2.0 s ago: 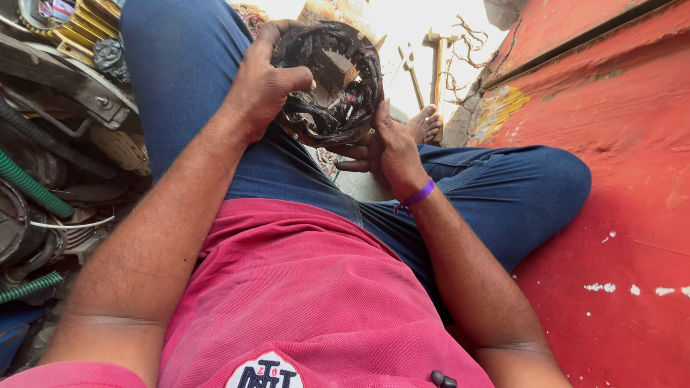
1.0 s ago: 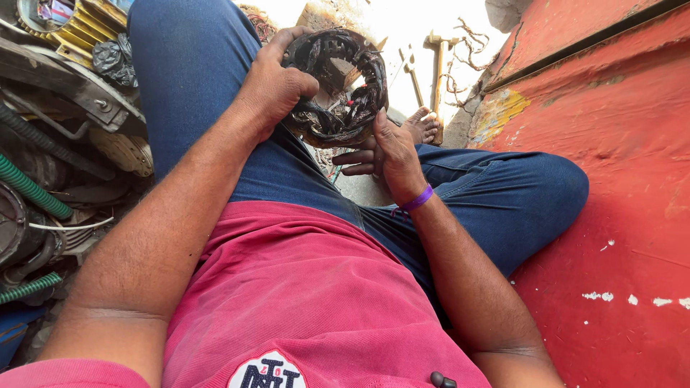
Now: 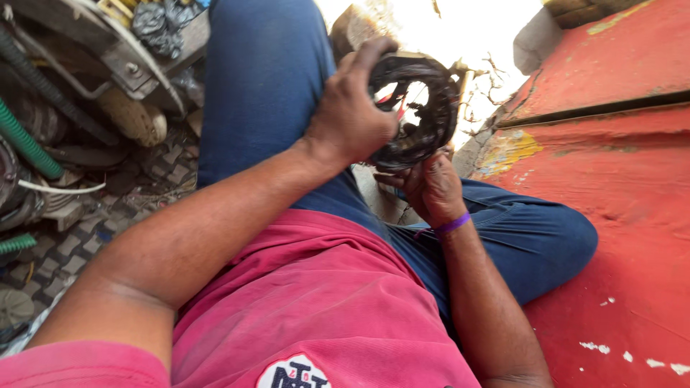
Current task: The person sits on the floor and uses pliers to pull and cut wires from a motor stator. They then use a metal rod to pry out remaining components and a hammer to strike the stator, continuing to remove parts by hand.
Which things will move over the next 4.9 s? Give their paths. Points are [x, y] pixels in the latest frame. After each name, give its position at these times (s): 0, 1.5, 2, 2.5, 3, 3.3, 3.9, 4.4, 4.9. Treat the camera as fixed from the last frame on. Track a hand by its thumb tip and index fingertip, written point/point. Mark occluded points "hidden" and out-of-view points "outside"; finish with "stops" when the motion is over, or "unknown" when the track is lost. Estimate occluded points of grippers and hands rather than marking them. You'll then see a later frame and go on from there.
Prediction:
black motor stator: [411, 110] [400, 117] [409, 101] [405, 98] [404, 91] [410, 81] [409, 88] [407, 101] [410, 98]
left hand: [391, 105]/[393, 46] [396, 107]/[403, 60] [387, 95]/[401, 41] [382, 97]/[403, 39] [381, 94]/[395, 32] [385, 91]/[394, 22] [388, 96]/[398, 30] [389, 104]/[406, 41] [391, 103]/[403, 38]
right hand: [435, 152]/[401, 135] [415, 136]/[384, 128] [437, 122]/[411, 110] [421, 130]/[409, 120] [431, 140]/[434, 124] [415, 145]/[441, 121] [390, 139]/[427, 122] [414, 135]/[406, 118] [410, 140]/[425, 127]

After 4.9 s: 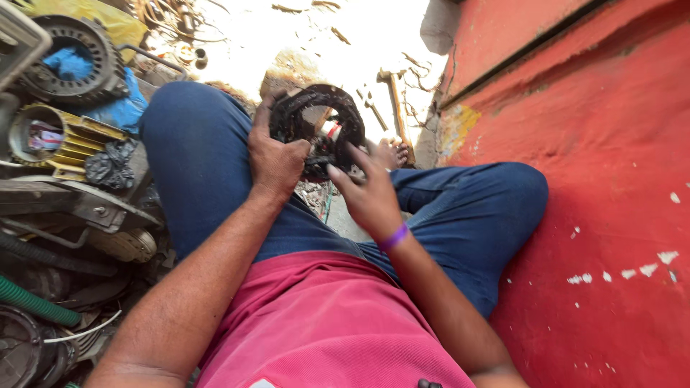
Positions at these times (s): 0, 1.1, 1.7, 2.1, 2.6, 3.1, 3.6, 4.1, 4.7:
black motor stator: [317, 131] [320, 61] [335, 33] [316, 48] [305, 51] [305, 55] [320, 50] [329, 56] [329, 47]
green-handled screwdriver: hidden hidden [351, 131] [344, 142] [357, 129] [345, 98] [348, 98] [325, 106] [332, 131]
left hand: [303, 143]/[284, 92] [302, 72]/[295, 11] [327, 44]/[339, 10] [320, 34]/[307, 23] [301, 17]/[299, 36] [306, 19]/[300, 38] [333, 26]/[321, 31] [349, 42]/[335, 41] [348, 47]/[345, 43]
right hand: [334, 164]/[344, 145] [392, 89]/[395, 85] [360, 121]/[364, 123] [343, 142]/[350, 146] [349, 134]/[358, 131] [350, 108]/[349, 106] [340, 85]/[334, 89] [326, 92]/[322, 94] [364, 130]/[370, 124]

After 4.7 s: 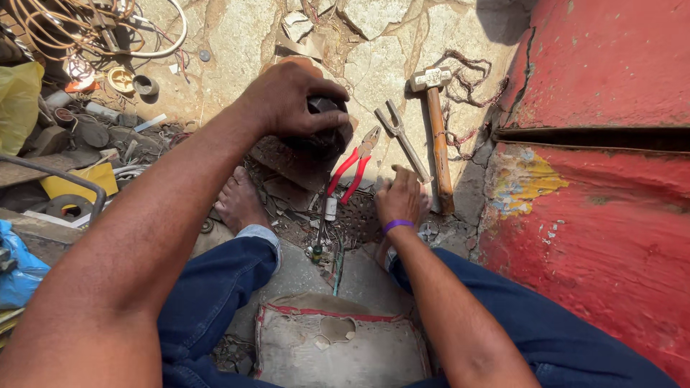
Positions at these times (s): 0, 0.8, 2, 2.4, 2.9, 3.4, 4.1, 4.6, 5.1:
black motor stator: [316, 121] [284, 121] [284, 121] [285, 120] [281, 118] [283, 123] [300, 129] [295, 134] [294, 131]
forked metal rod: [404, 141] [384, 146] [320, 150] [317, 137] [308, 147] [318, 144] [341, 123] [338, 115] [322, 86]
left hand: [344, 123]/[343, 101] [296, 117]/[323, 53] [286, 86]/[310, 75] [284, 90]/[309, 84] [276, 87]/[308, 81] [283, 85]/[297, 86] [320, 122]/[327, 102] [327, 126]/[329, 114] [323, 102]/[315, 92]
right hand: [385, 183]/[395, 170] [393, 181]/[400, 176] [338, 160]/[339, 160] [340, 152]/[349, 160] [324, 161]/[324, 150] [333, 152]/[353, 129] [354, 113]/[361, 89] unknown

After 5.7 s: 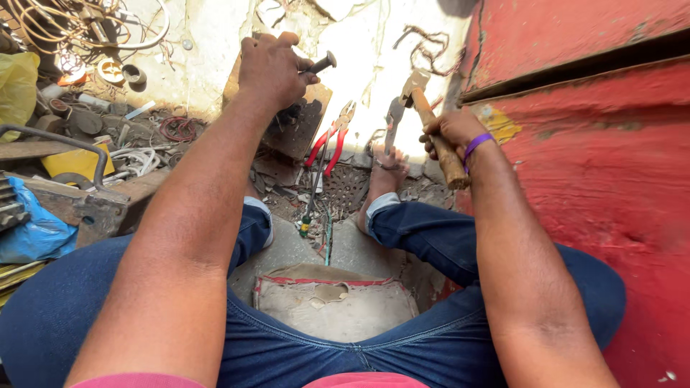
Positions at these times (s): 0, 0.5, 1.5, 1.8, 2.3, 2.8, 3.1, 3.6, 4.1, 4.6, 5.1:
black motor stator: [280, 97] [255, 86] [266, 77] [257, 78] [267, 91] stops
wooden-handled hammer: [433, 127] [608, 154] outside [646, 230] [585, 215] [581, 255] [545, 257] [534, 259] [542, 239] [456, 159] [471, 129]
forked metal rod: [317, 67] [325, 75] [320, 90] [319, 96] [320, 106] [305, 113] [305, 113] [305, 113] [305, 113] [331, 84] [322, 59]
left hand: [316, 80]/[306, 65] [323, 85]/[303, 72] [310, 105]/[308, 90] [310, 111]/[307, 91] [302, 101]/[304, 101] [311, 191]/[312, 185] outside outside [295, 217]/[304, 177] [316, 90]/[319, 82] [324, 80]/[318, 62]
right hand: [425, 126]/[431, 119] [537, 164]/[546, 159] [456, 129]/[464, 138] [463, 126]/[472, 138] [466, 127]/[474, 135] [466, 120]/[478, 127] [444, 109]/[457, 111] [465, 141]/[470, 138] [445, 164]/[454, 166] [386, 156]/[387, 160] [396, 128]/[404, 123]

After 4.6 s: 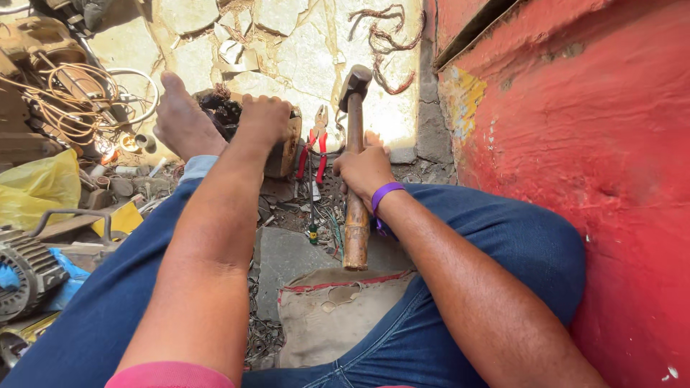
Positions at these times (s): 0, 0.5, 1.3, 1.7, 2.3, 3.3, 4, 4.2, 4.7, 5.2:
wooden-handled hammer: [356, 156] [345, 134] [319, 158] [322, 158] [321, 177] [327, 153] [390, 109] [318, 159] [309, 164] [311, 171]
forked metal rod: [291, 113] [261, 100] [259, 112] [267, 114] [266, 138] [262, 124] [262, 124] [265, 111] [267, 123] [260, 124]
left hand: [280, 123]/[282, 115] [269, 117]/[264, 102] [271, 127]/[262, 115] [269, 130]/[259, 119] [272, 149]/[252, 131] [258, 131]/[245, 117] [259, 130]/[246, 115] [263, 124]/[250, 111] [262, 133]/[250, 115] [256, 143]/[244, 122]
right hand: [337, 165]/[341, 167] [324, 139]/[339, 129] [306, 171]/[316, 161] [320, 150]/[325, 152] [305, 184]/[311, 182] [314, 149]/[318, 151] [369, 81]/[375, 84] [313, 177]/[318, 176] [304, 155]/[309, 158] [298, 185]/[304, 187]

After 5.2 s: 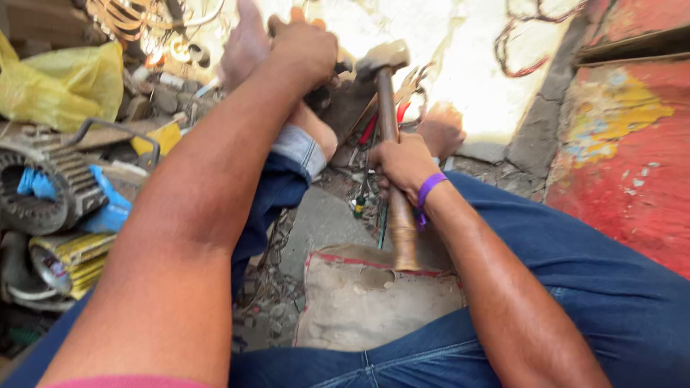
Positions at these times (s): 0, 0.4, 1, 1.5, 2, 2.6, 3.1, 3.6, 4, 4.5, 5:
wooden-handled hammer: [391, 145] [473, 109] [391, 144] [388, 132] [376, 154] [422, 129] [390, 112] [390, 128] [430, 119] [426, 123] [419, 109]
forked metal rod: [342, 67] [348, 71] [342, 75] hidden hidden hidden hidden hidden hidden [233, 111] [210, 41]
left hand: [330, 88]/[322, 58] [326, 100]/[318, 76] [333, 93]/[328, 62] [331, 83]/[332, 54] [327, 60]/[320, 46] [215, 19]/outside [254, 96]/[251, 92] [267, 71]/[265, 70] [262, 14]/[273, 25] [223, 149]/[211, 120] [153, 97]/[154, 93]
right hand: [371, 157]/[377, 161] [453, 92]/[456, 100] [368, 159]/[375, 162] [375, 141]/[382, 141] [367, 170]/[370, 174] [404, 131]/[405, 135] [369, 121]/[372, 128] [373, 132]/[375, 137] [411, 114]/[412, 121] [411, 112]/[410, 117] [404, 112]/[412, 114]

